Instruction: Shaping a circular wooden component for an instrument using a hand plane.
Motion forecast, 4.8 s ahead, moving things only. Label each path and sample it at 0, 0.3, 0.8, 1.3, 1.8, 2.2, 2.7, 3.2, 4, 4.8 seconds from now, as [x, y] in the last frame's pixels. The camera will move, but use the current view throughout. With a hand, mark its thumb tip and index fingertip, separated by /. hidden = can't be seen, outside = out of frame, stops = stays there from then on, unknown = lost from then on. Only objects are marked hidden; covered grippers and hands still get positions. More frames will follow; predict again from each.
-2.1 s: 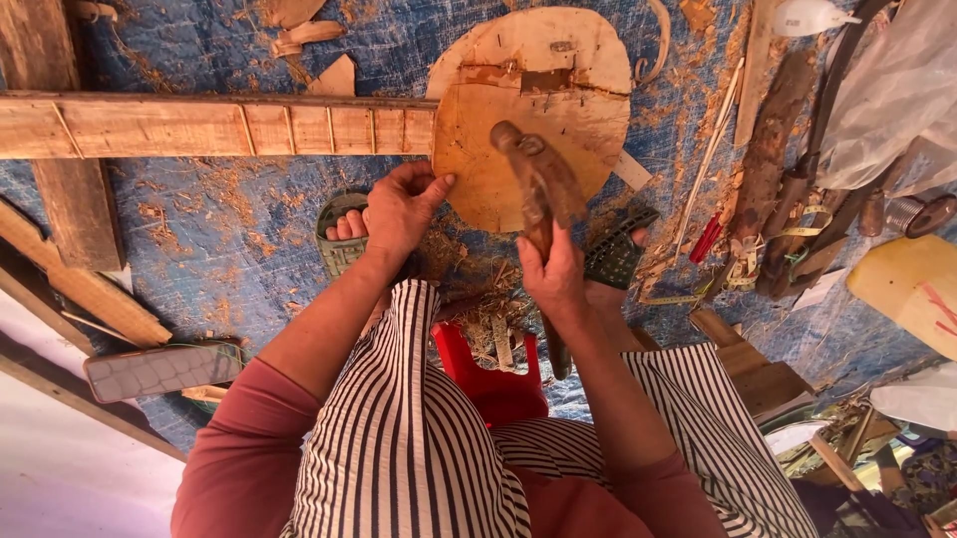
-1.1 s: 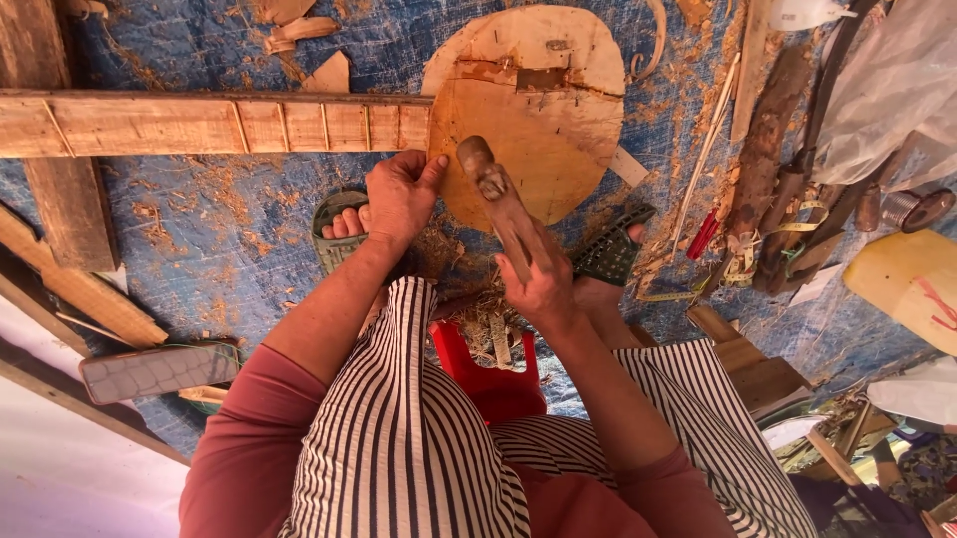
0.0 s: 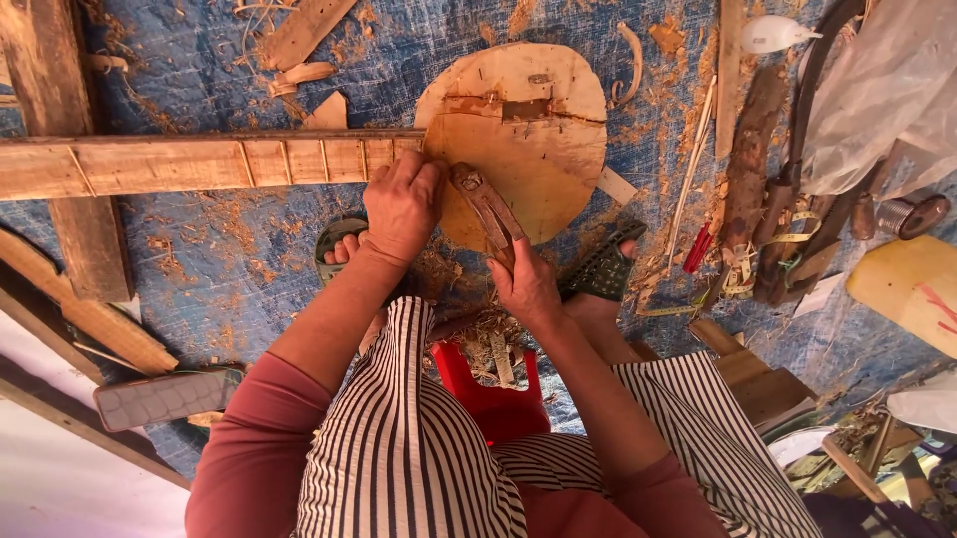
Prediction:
left hand: [444, 163]/[441, 173] [442, 167]/[440, 176] [442, 169]/[438, 173] [440, 171]/[435, 177] [436, 175]/[412, 183] [447, 170]/[422, 180] stops

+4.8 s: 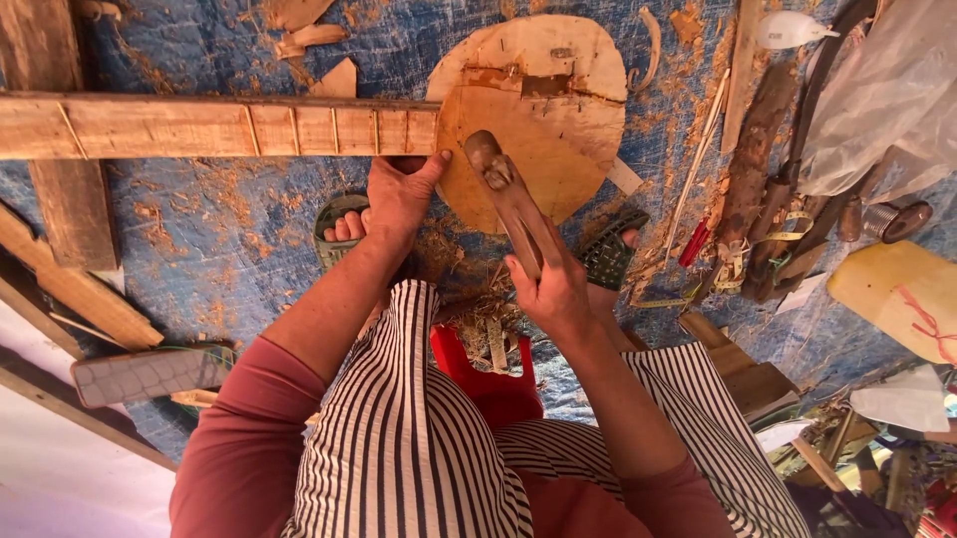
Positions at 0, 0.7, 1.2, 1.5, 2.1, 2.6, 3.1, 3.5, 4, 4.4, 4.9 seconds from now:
claw hammer with wooden handle: [525, 221] [505, 206] [525, 221] [509, 213] [514, 207] [516, 211] [533, 211] [512, 215] [525, 223] [510, 211] [516, 215]
left hand: [466, 148]/[430, 161] [462, 148]/[424, 156] [454, 151]/[417, 156] [451, 151]/[412, 156] [447, 148]/[383, 129] [449, 147]/[390, 131] [449, 146]/[395, 133] stops

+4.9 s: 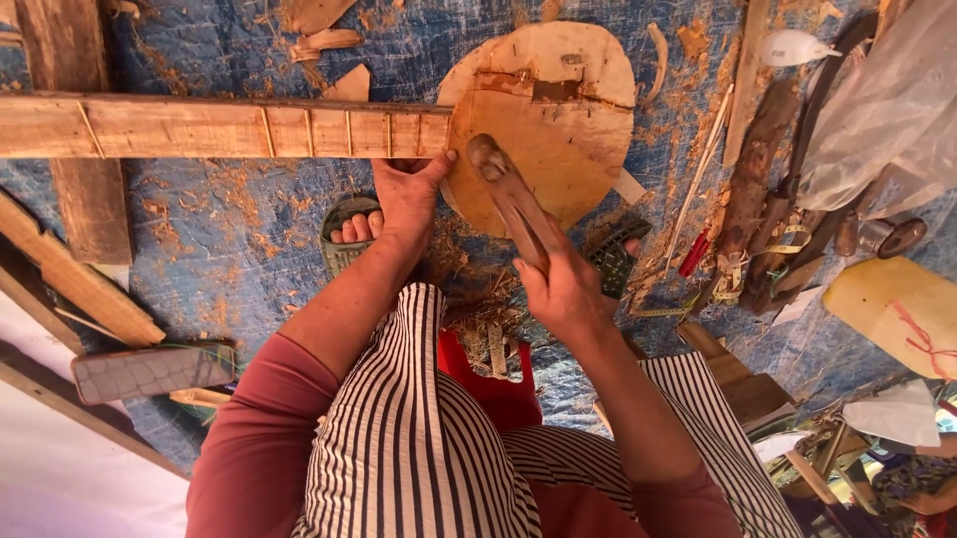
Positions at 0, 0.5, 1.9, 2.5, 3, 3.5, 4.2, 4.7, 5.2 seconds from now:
claw hammer with wooden handle: [523, 220] [504, 217] [558, 233] [496, 212] [521, 233] [554, 262] [508, 202] [510, 200] [502, 197]
right hand: [520, 261]/[536, 218] [508, 255]/[522, 213] [540, 264]/[558, 213] [496, 245]/[515, 200] [508, 259]/[518, 211] [536, 306]/[538, 268] [497, 238]/[514, 209] [500, 234]/[516, 215] [497, 232]/[518, 194]

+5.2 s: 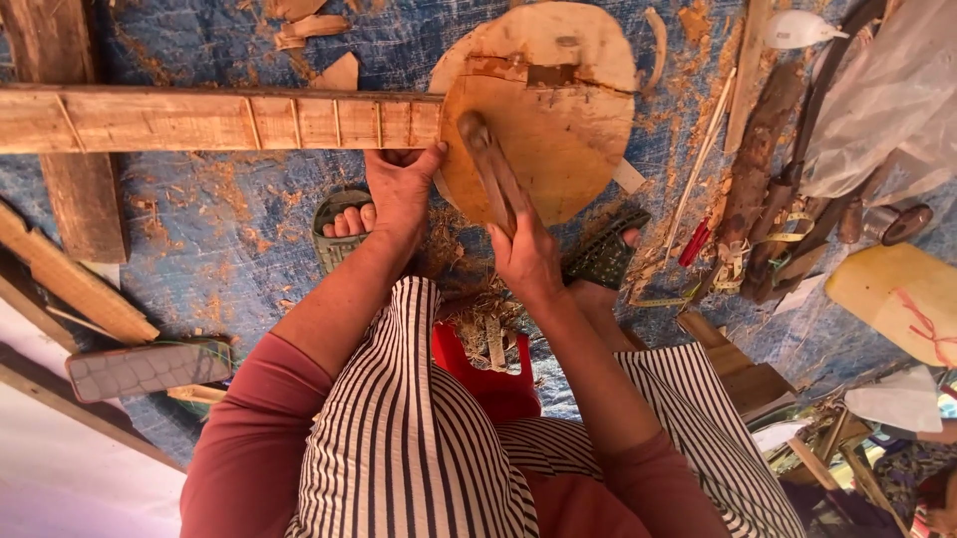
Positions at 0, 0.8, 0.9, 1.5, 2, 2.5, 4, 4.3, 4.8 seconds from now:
claw hammer with wooden handle: [499, 188] [567, 259] [540, 240] [497, 198] [504, 199] [517, 210] [696, 230] stops
wooden instrument neck with round board attached: [335, 120] [339, 121] [340, 120] [342, 121] [347, 122] [342, 122] [286, 135] [282, 129] [271, 134]
left hand: [450, 143]/[406, 138] [448, 144]/[406, 135] [449, 144]/[406, 136] [450, 145]/[405, 138] [453, 146]/[410, 140] [450, 146]/[409, 140] [456, 124]/[440, 73] [460, 132]/[454, 81] [463, 149]/[442, 61]
right hand: [494, 224]/[515, 186] [533, 270]/[569, 231] [498, 257]/[518, 205] [498, 232]/[514, 194] [494, 235]/[515, 210] [505, 256]/[534, 219] [622, 165]/[653, 131] [585, 169]/[609, 152] [590, 162]/[627, 133]

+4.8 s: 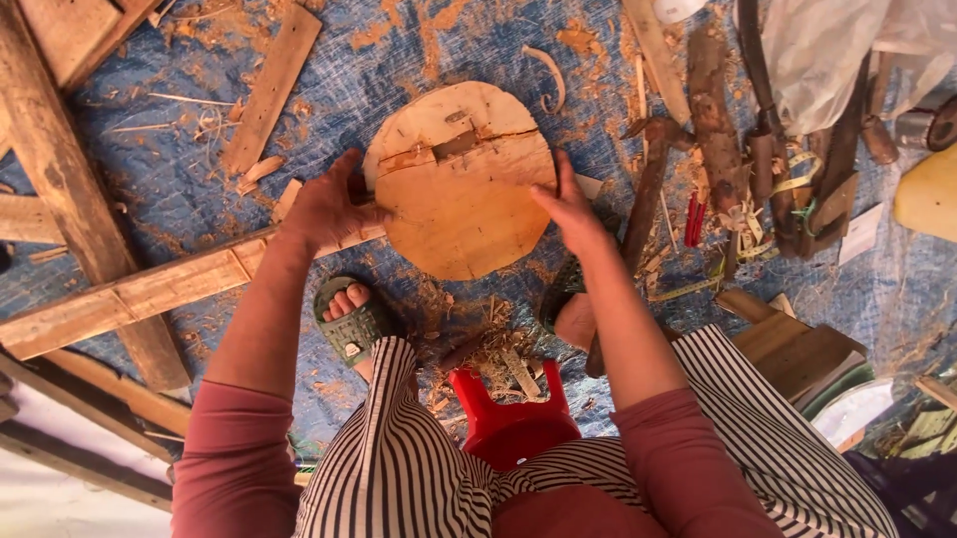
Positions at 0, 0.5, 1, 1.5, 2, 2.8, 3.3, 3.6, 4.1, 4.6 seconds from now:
wooden instrument neck with round board attached: [254, 260] [248, 265] [246, 267] [249, 270] [222, 261] [263, 242] stops
cracked wooden disc with two brace strips: [446, 112] [432, 124] [423, 124] [437, 139] [415, 122] [446, 180] [454, 178] [463, 194] [475, 226] [449, 243]
left hand: [397, 223]/[363, 158] [387, 246]/[375, 199] [391, 248]/[368, 199] [413, 254]/[390, 203] [370, 223]/[329, 162] [376, 245]/[386, 238] [400, 264]/[392, 259] [389, 264]/[392, 257] [382, 264]/[387, 257] [376, 264]/[379, 243]
right hand: [530, 190]/[560, 152] [544, 196]/[537, 162] [548, 207]/[540, 172] [556, 212]/[550, 175] [558, 138]/[553, 105] [533, 180]/[522, 174] [478, 103]/[478, 54] [482, 123]/[490, 101] [518, 176]/[513, 147] [481, 358]/[470, 353]

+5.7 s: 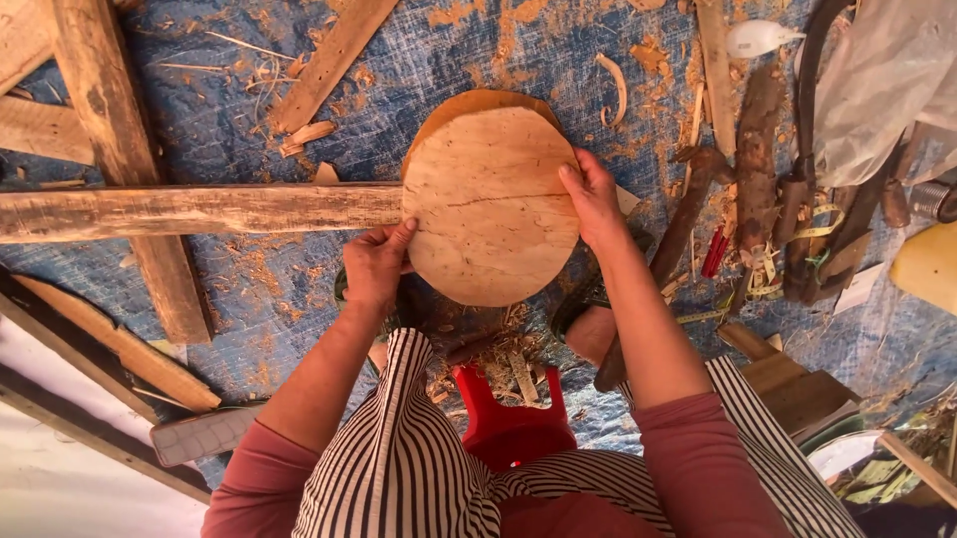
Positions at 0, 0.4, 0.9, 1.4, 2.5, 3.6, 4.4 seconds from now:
cracked wooden disc with two brace strips: [492, 206] [490, 194] [505, 189] [504, 196] [600, 278] [530, 233] [499, 201]
left hand: [420, 216]/[417, 232] [419, 213]/[419, 229] [423, 224]/[419, 228] [418, 217]/[413, 230] [505, 340]/[515, 330] [461, 263]/[460, 263] [423, 231]/[424, 236]
right hand: [559, 165]/[561, 144] [555, 148]/[557, 130] [577, 148]/[577, 135] [583, 167]/[589, 145] [733, 184]/[700, 198] [619, 202]/[614, 178] [569, 163]/[565, 147]

